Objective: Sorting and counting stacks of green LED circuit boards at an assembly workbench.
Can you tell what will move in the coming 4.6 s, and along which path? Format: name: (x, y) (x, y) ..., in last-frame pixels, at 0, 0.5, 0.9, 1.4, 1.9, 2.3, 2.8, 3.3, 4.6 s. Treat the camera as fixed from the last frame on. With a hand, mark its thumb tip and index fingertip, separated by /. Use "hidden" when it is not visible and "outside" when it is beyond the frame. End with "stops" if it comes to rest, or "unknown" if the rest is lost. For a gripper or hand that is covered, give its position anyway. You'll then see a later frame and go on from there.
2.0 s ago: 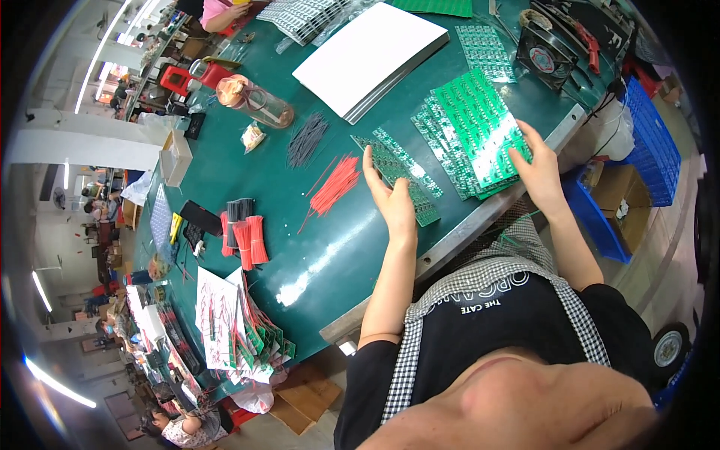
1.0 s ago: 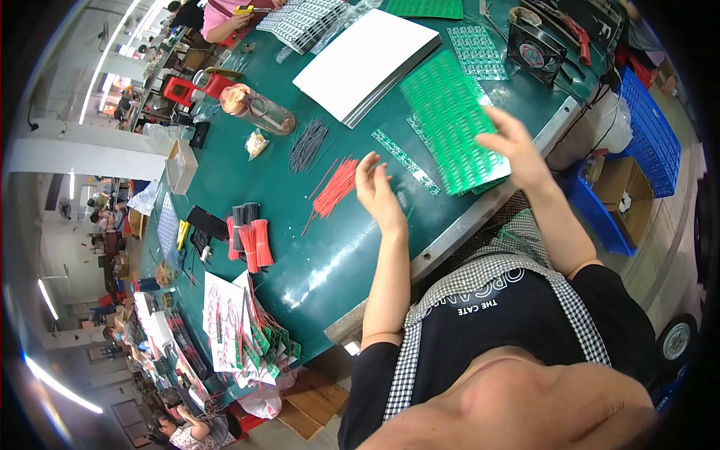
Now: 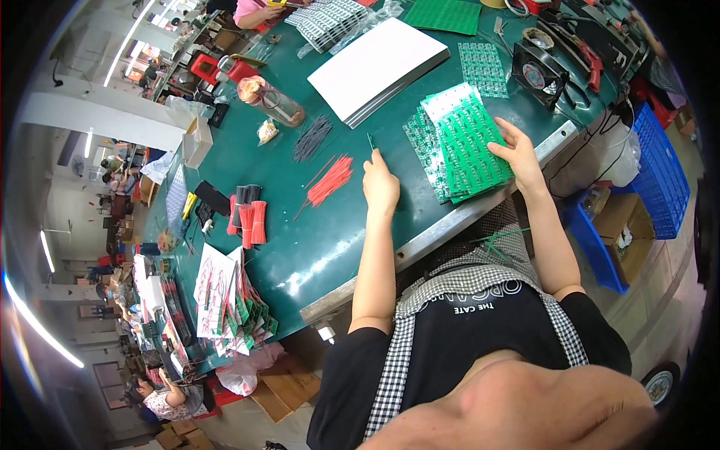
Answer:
green circuit board panel: (470, 139) (496, 129) (504, 134) (467, 139) (410, 180) (479, 144) (525, 137) (392, 198) (357, 223)
green circuit board panel: (471, 150) (471, 150) (490, 160) (442, 170) (394, 210) (445, 170) hidden hidden (397, 193)
narrow green circuit board strip: (372, 146) (425, 149) (447, 147) (416, 166) (362, 173) (374, 209) (374, 232) (350, 226) (329, 215)
left hand: (381, 174)/(372, 151) (425, 151)/(409, 126) (445, 145)/(425, 118) (418, 151)/(423, 136) (382, 177)/(397, 166) (379, 216)/(369, 207) (375, 246)/(368, 239) (364, 218)/(370, 205) (343, 221)/(346, 211)
right hand: (487, 145)/(488, 120) (516, 137)/(506, 122) (526, 140)/(515, 125) (490, 141)/(483, 122) (438, 180)/(433, 157) (498, 158)/(495, 136) (542, 157)/(537, 135) (422, 201)/(417, 170) (424, 214)/(423, 189)

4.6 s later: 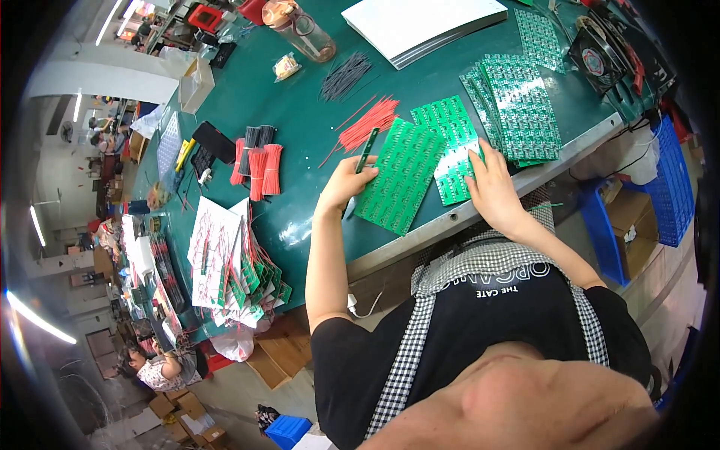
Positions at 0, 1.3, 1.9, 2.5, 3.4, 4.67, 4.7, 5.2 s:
green circuit board panel: (401, 175) (406, 173) (406, 173) (383, 175) (400, 157) stops
green circuit board panel: (451, 146) (456, 144) (447, 138) (428, 125) (441, 132) (453, 130) stops
narrow green circuit board strip: (363, 163) (358, 135) (329, 141) (352, 165) (368, 147) (358, 161) stops
left hand: (377, 172)/(379, 161) (367, 128)/(368, 110) (329, 143)/(326, 121) (359, 170)/(355, 173) (372, 164)/(362, 145) (360, 169)/(357, 156) stops
right hand: (473, 174)/(475, 147) (456, 200)/(455, 168) (449, 185)/(449, 156) (428, 177)/(426, 143) (444, 173)/(446, 142) (544, 65)/(534, 54) stops

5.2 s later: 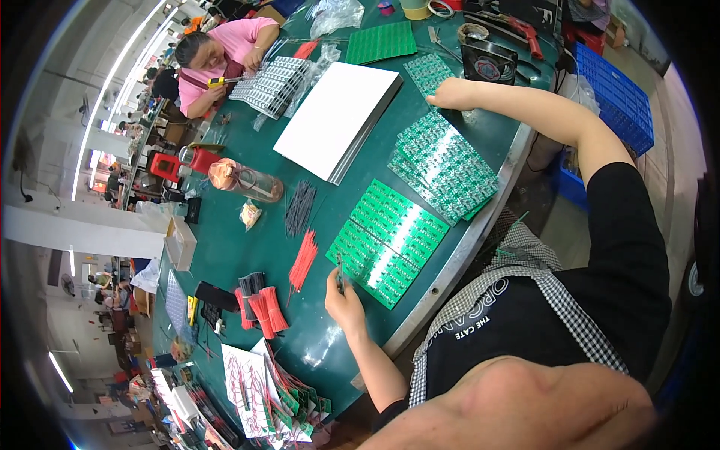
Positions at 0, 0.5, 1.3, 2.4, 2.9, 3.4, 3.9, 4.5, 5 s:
narrow green circuit board strip: (340, 276) (335, 278) (336, 279) (408, 252) (434, 177) (441, 182) (426, 200) (427, 198) (434, 198)
small green patterned circuit board: (429, 74) (418, 54) (390, 34) hidden hidden hidden hidden hidden hidden
left hand: (344, 282)/(337, 270) (338, 280)/(332, 270) (340, 288)/(329, 277) (404, 242)/(398, 223) (447, 243)/(422, 211) (445, 251)/(416, 225) (449, 247)/(418, 223) (407, 285)/(356, 283) (390, 291)/(369, 296)
right hand: (448, 102)/(436, 96) (434, 44)/(430, 40) (397, 35)/(399, 35) (445, 267)/(446, 268) (465, 198)/(463, 195) (473, 199)/(464, 191) (459, 210)/(443, 194) (458, 207)/(443, 194) (468, 208)/(453, 196)

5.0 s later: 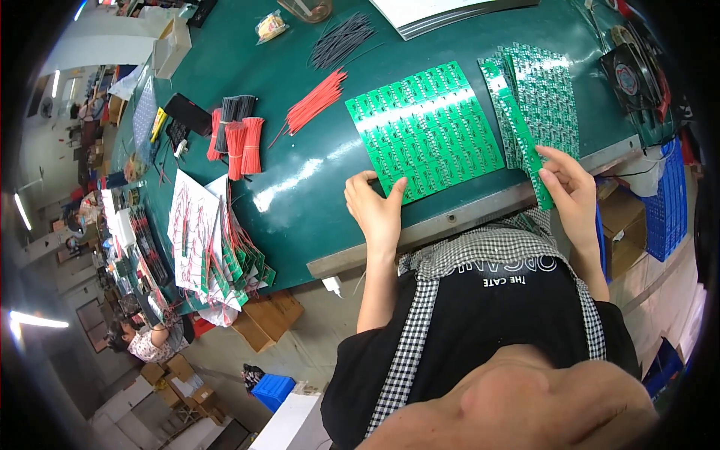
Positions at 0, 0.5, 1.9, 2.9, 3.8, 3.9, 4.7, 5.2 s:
green circuit board panel: (391, 142) (338, 183) (401, 134) stops
narrow green circuit board strip: (519, 132) (527, 127) (508, 130) (498, 136) (573, 120) (552, 131) (312, 198) (311, 168)
left hand: (400, 183)/(374, 177) (304, 145)/(297, 110) (457, 187)/(456, 150) (453, 185)/(453, 150) (453, 186)/(453, 153) (458, 188)/(458, 152) (327, 187)/(310, 172) (329, 182)/(321, 172)
right hand: (544, 171)/(539, 147) (557, 169)/(550, 146) (535, 172)/(525, 157) (523, 176)/(514, 164) (578, 165)/(573, 150) (559, 173)/(553, 160) (602, 112)/(599, 96) (568, 112)/(569, 96)

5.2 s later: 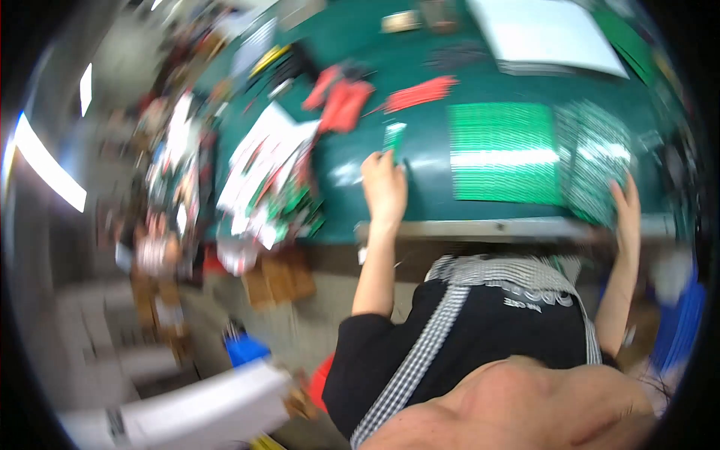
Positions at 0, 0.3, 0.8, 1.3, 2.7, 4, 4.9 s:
narrow green circuit board strip: (393, 146) (386, 174) stops
stack of green circuit boards: (594, 161) (594, 166) (591, 164) (633, 145) (599, 146) (597, 149) (592, 146)
left hand: (401, 168)/(397, 158) (565, 168)/(547, 138) (584, 173)/(577, 149) (625, 164)/(622, 139) (605, 143)/(576, 102) (603, 143)/(576, 101) (591, 144)/(567, 103)
right hand: (618, 182)/(623, 171) (612, 183)/(619, 166) (612, 164)/(603, 167) (636, 154)/(642, 139) (603, 165)/(612, 145) (594, 184)/(607, 145) (627, 176)/(632, 155)

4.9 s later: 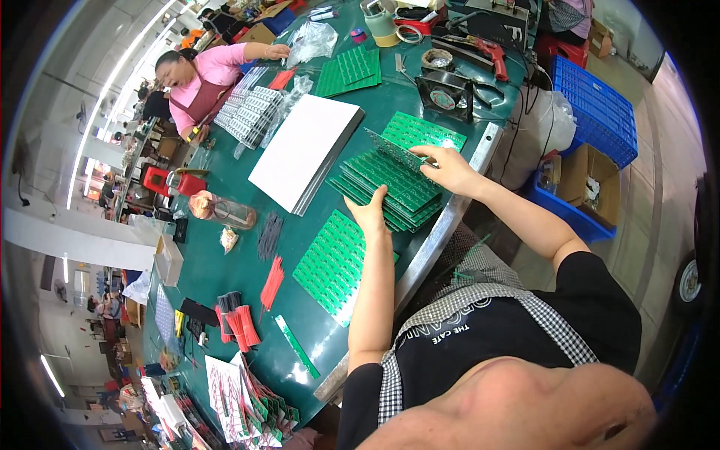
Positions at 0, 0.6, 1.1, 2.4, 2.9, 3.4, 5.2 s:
stack of green circuit boards: (387, 187) (373, 195) (291, 257) (288, 272) (287, 271) (298, 265) (319, 261)
green circuit board panel: (401, 152) (407, 151) (403, 180) (377, 209) stops
left hand: (385, 187)/(351, 181) (361, 201)/(343, 192) (273, 279)/(279, 260) (272, 298)/(277, 270) (273, 296)/(276, 270) (284, 288)/(288, 264) (303, 286)/(311, 268)
right hand: (423, 168)/(413, 150) (433, 160)/(423, 144) (415, 214)/(403, 194) (393, 238)/(388, 212) unknown

